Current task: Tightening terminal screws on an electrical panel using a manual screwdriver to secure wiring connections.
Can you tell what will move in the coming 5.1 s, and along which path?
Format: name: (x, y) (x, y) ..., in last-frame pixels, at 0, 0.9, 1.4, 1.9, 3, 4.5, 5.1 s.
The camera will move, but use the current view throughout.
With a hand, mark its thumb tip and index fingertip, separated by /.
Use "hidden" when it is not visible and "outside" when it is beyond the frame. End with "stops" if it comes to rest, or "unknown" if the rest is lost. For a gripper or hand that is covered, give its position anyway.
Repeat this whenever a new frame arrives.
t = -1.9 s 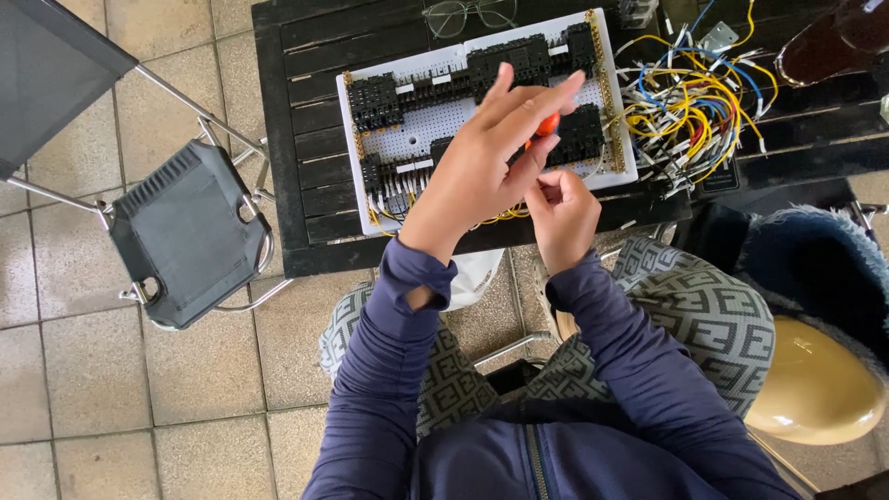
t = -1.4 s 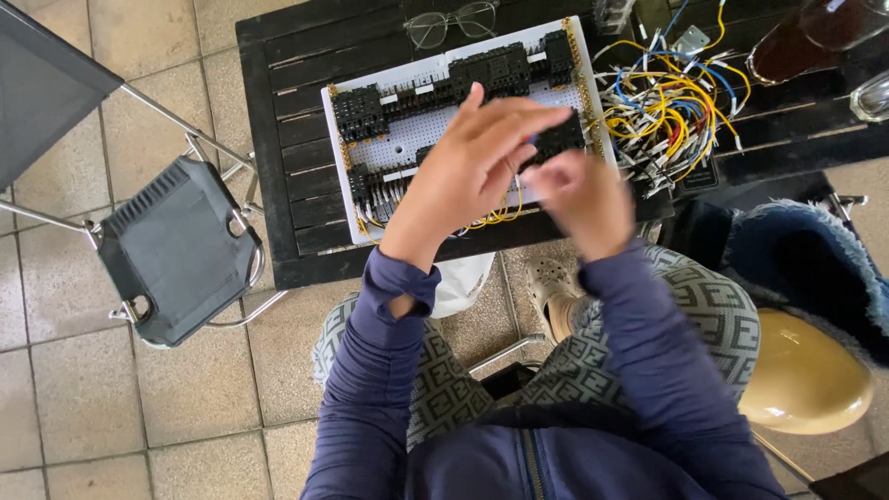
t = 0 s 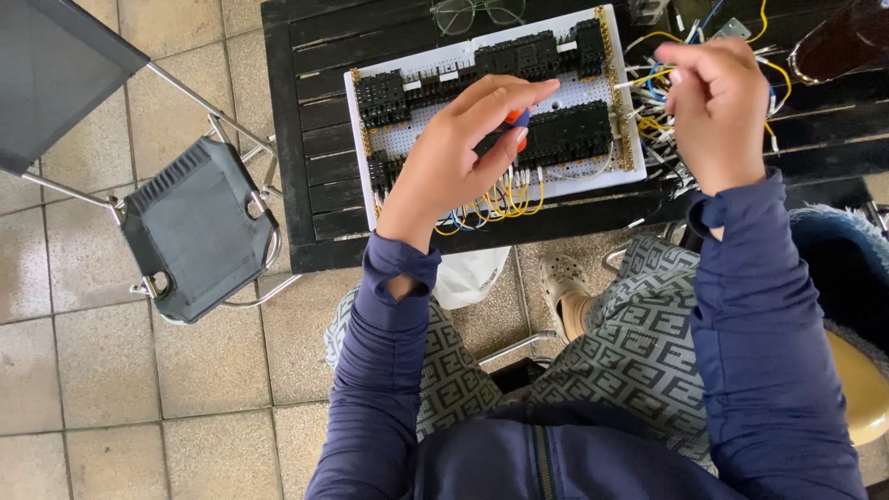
blue and orange screwdriver: (520, 136) (508, 129) (505, 120) (516, 136) (519, 127) (528, 117) (551, 138)
short black wire with white ends: (650, 76) (549, 181) (534, 183) hidden hidden (548, 196) (545, 202)
left hand: (517, 127)/(552, 90) (500, 112)/(527, 73) (531, 100)/(533, 68) (539, 108)/(557, 59) (539, 108)/(556, 74) (554, 122)/(547, 54) (556, 134)/(593, 86)
right hand: (688, 69)/(661, 62) (543, 179)/(540, 183) (529, 181)/(532, 189) (528, 185)/(538, 204) (526, 181)/(525, 193) (542, 198)/(559, 192) (545, 185)/(544, 184)

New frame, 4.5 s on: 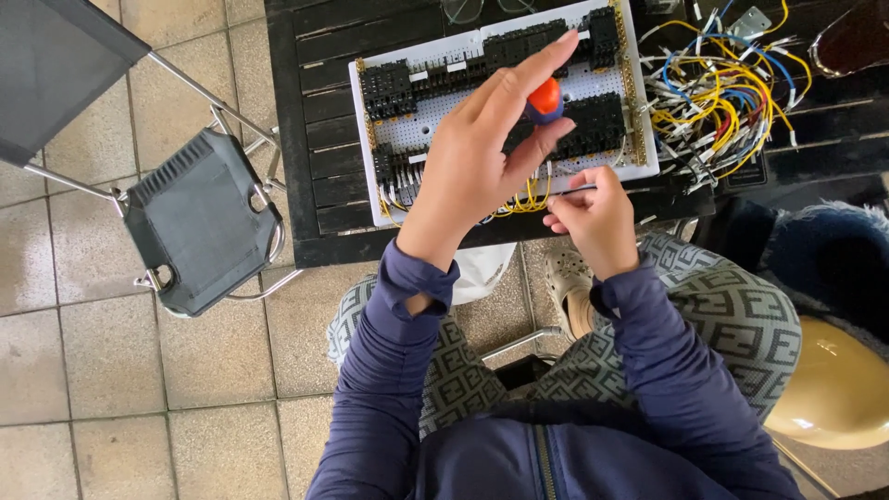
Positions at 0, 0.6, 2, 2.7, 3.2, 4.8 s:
blue and orange screwdriver: (543, 114) (566, 136) (559, 134) (559, 136) (559, 138) (337, 259)
left hand: (569, 119)/(565, 48) (570, 131)/(612, 82) (573, 121)/(593, 62) (579, 119)/(611, 76) (589, 122)/(602, 66) (266, 235)/(255, 218)
right hand: (552, 197)/(569, 190) (555, 183)/(554, 182) (558, 185)/(554, 184) (555, 172)/(554, 178) (554, 172)/(553, 178) unknown

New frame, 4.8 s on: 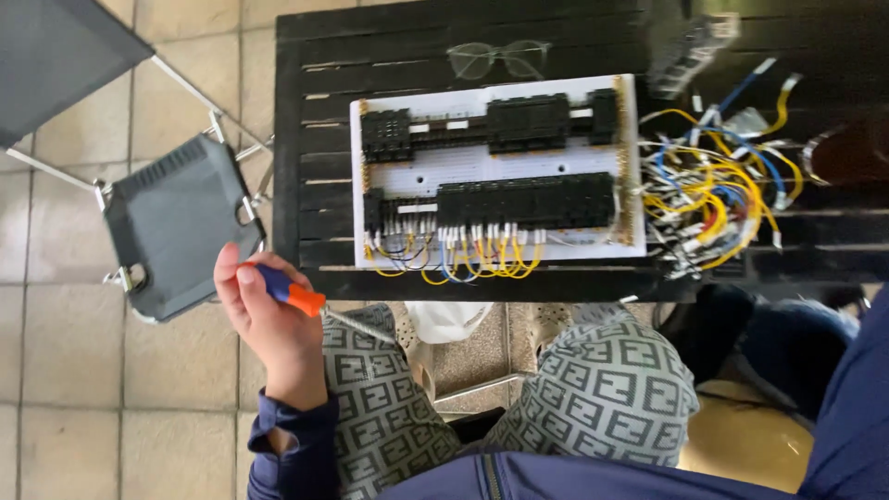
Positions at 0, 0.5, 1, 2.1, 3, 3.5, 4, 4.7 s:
blue and orange screwdriver: (311, 303) (315, 292) (335, 290) (348, 292) (354, 286) (354, 294) (354, 291) (364, 275)
left hand: (240, 273)/(232, 253) (252, 260)/(250, 238) (281, 250)/(282, 230) (298, 255)/(304, 231) (307, 248)/(312, 227) (306, 254)/(313, 228) (309, 252)/(317, 227) (326, 247)/(344, 227)

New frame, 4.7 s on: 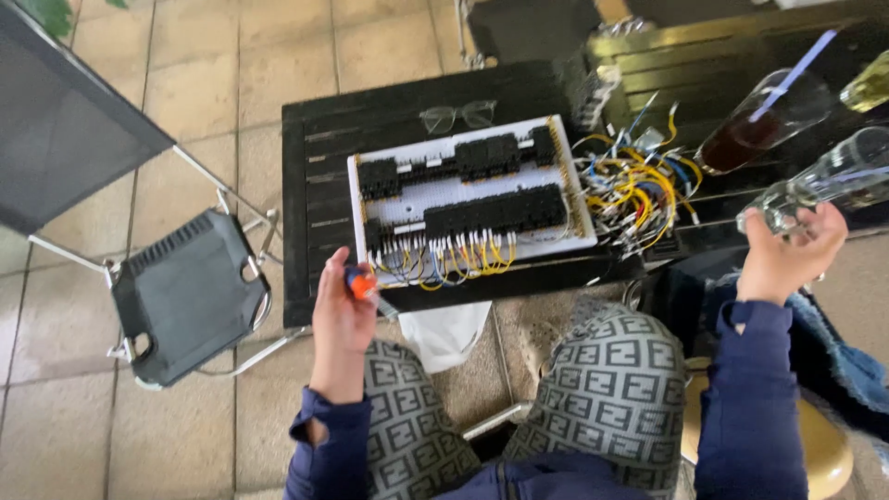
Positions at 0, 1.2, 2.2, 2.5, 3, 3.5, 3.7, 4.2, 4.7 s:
blue and orange screwdriver: (365, 289) (487, 193) (476, 197) (476, 195) (482, 192) (497, 185) (494, 198) (490, 189) (495, 196)
small clear drinking glass: (782, 215) (737, 204) stops
short yellow wire with white ends: hidden (595, 194) (517, 253) (510, 253) stops
left hand: (331, 265)/(345, 251) (488, 191)/(466, 156) (484, 196)/(468, 160) (483, 197)/(475, 162) (488, 197)/(490, 162) (510, 196)/(519, 169) (510, 195)/(510, 164) (505, 191)/(496, 156) (497, 194)/(507, 167)
right hand: (754, 205)/(817, 200) (603, 194)/(605, 193) (517, 252)/(516, 254) (508, 251)/(509, 253) stops

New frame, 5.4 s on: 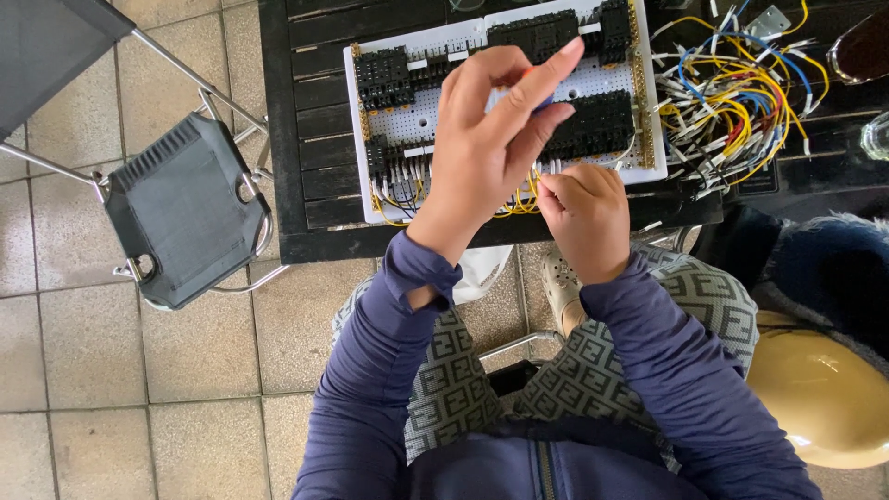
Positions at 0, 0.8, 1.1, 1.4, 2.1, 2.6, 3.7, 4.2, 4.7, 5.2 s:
blue and orange screwdriver: (543, 108) (540, 102) (540, 104) (542, 109) (571, 123) (585, 129) (581, 133) (579, 133) (589, 136) (581, 124)
short yellow wire with white ends: (540, 190) (560, 190) (584, 189) (580, 194) (558, 210) stops
left hand: (566, 104)/(568, 50) (540, 105)/(563, 54) (542, 108)/(563, 58) (546, 113)/(569, 68) (578, 128)/(597, 87) (581, 133)/(615, 94) (571, 132)/(612, 93) (580, 132)/(611, 94) (603, 131)/(628, 94) (581, 123)/(616, 83)
right hand: (548, 181)/(552, 195) (565, 185)/(561, 199) (637, 147)/(637, 152) (630, 168)/(637, 174) (575, 174)/(570, 173) (568, 169)/(567, 174) (574, 178)/(565, 180) (568, 171)/(563, 182) (575, 178)/(580, 200) (569, 174)/(562, 175)

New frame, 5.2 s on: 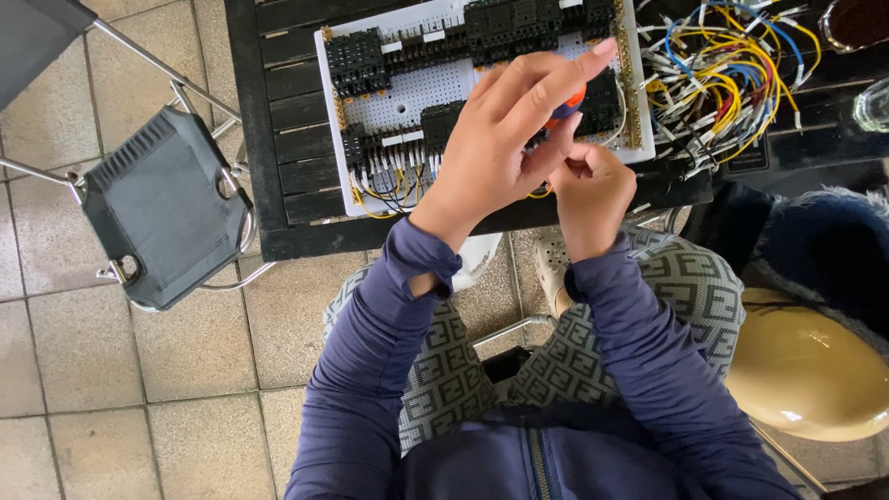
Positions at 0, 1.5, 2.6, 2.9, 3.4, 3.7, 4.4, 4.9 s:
blue and orange screwdriver: (565, 108) (570, 107) (581, 91) (584, 101) (411, 93) (311, 119) (308, 167) (294, 165)
white panel with black terminal blocks: (483, 94) (483, 94) (483, 94) (483, 94) (483, 94) (484, 89) (476, 95) (464, 91)
left hand: (565, 107)/(600, 64) (571, 101)/(603, 58) (593, 89)/(615, 54) (596, 105)/(628, 58) (389, 55)/outside (326, 115)/(292, 69) (336, 137)/(320, 112) (319, 130)/(303, 110)
right hand: (556, 160)/(550, 160) (565, 170)/(580, 170) (554, 157)/(571, 158) (558, 159)/(572, 155) (649, 111)/(647, 112) (658, 106)/(659, 75) (636, 120)/(649, 81) (616, 130)/(635, 83)

